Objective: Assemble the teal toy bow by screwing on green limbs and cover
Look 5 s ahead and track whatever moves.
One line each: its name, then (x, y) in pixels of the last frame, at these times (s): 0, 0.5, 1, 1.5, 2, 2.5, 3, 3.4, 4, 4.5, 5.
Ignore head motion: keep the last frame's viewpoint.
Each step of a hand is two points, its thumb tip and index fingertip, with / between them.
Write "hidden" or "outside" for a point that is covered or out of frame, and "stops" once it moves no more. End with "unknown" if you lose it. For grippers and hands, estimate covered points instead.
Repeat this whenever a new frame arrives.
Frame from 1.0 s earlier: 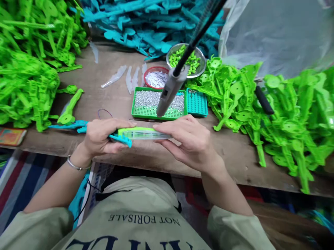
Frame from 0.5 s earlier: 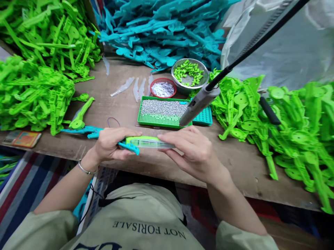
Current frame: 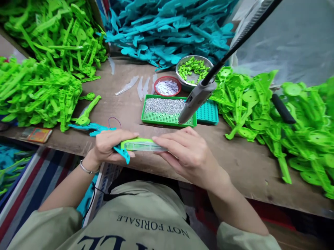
teal toy bow body: (100, 130) (94, 130) (95, 131) (116, 134) stops
green limb with clear blade: (149, 145) (135, 149) (136, 150) (165, 151) (170, 148) (168, 149) (162, 151) (159, 151) (159, 150) (160, 151) (164, 147)
gray electric screwdriver: (196, 101) (196, 101) (196, 101) (196, 101) (196, 101) (189, 114) (175, 132) (166, 142) (177, 144) (182, 144) (190, 117)
left hand: (136, 157)/(141, 135) (118, 163)/(126, 137) (120, 164)/(126, 137) (158, 167)/(158, 143) (157, 165)/(155, 147) (162, 165)/(160, 148) (161, 165)/(159, 148) (161, 165)/(160, 148) (161, 166)/(160, 149) (160, 165)/(160, 148) (154, 142)/(157, 139)
right hand: (159, 148)/(150, 141) (143, 153)/(141, 149) (147, 151)/(141, 148) (177, 153)/(164, 146) (180, 129)/(190, 115) (171, 125)/(164, 102) (176, 144)/(158, 125) (172, 158)/(152, 135) (154, 148)/(155, 140) (158, 147)/(157, 140) (166, 121)/(171, 114)

